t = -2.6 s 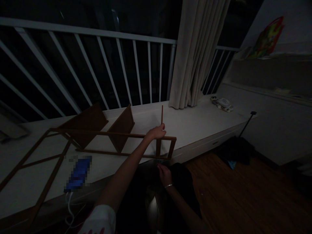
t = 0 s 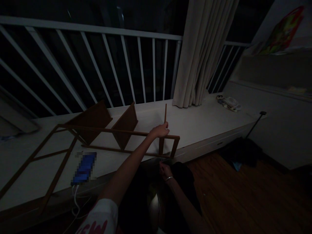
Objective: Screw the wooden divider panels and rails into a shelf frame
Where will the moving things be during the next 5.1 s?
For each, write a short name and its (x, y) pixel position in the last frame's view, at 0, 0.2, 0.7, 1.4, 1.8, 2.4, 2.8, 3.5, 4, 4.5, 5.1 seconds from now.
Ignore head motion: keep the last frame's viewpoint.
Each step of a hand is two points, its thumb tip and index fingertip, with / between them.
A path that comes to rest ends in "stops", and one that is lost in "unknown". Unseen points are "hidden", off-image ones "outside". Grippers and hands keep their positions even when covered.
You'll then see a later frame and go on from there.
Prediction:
wooden shelf frame with three panels: (124, 130) (124, 130) (124, 130) (125, 129) (125, 129) (123, 130) (123, 129) (122, 127) (116, 126) stops
small metal hex key: (160, 162) (160, 162) hidden hidden hidden hidden (157, 186) (173, 118) (151, 112) (125, 120) (106, 147)
left hand: (167, 131)/(167, 129) (168, 131)/(168, 128) (168, 131)/(168, 128) (168, 130)/(168, 127) (168, 128)/(168, 127) (169, 127)/(167, 127) (168, 128)/(167, 128) (166, 123)/(165, 120) (148, 114)/(151, 114) (122, 129)/(125, 130) unknown
right hand: (160, 162)/(162, 168) (160, 162)/(161, 168) (162, 160)/(161, 166) (162, 160)/(161, 164) (162, 158)/(160, 162) (157, 161)/(157, 167) (157, 190)/(155, 189) (172, 121)/(168, 121) (155, 112)/(153, 112) (122, 126)/(118, 126) (130, 127)/(130, 119)

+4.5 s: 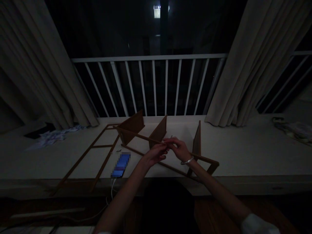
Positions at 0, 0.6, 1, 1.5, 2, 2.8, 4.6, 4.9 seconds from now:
wooden shelf frame with three panels: (157, 137) (157, 137) (155, 138) (155, 138) (159, 136) (164, 128) (165, 130) (165, 131)
small metal hex key: (171, 138) (147, 154) (136, 161) stops
right hand: (169, 144)/(165, 143) (171, 144)/(172, 136) (168, 147)/(170, 144) (168, 148)/(171, 147) (175, 143)/(177, 144) (182, 130)/(185, 130) (183, 131)/(185, 130) (184, 135)/(187, 133)

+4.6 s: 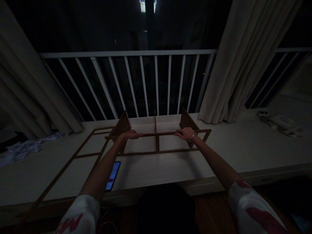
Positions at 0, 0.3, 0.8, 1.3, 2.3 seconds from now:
wooden shelf frame with three panels: (157, 134) (157, 136) (155, 141) (161, 138) (163, 136)
right hand: (176, 135)/(179, 133) (177, 139)/(180, 136) (182, 160)/(185, 154) (184, 160)/(186, 156) (182, 156)/(181, 154)

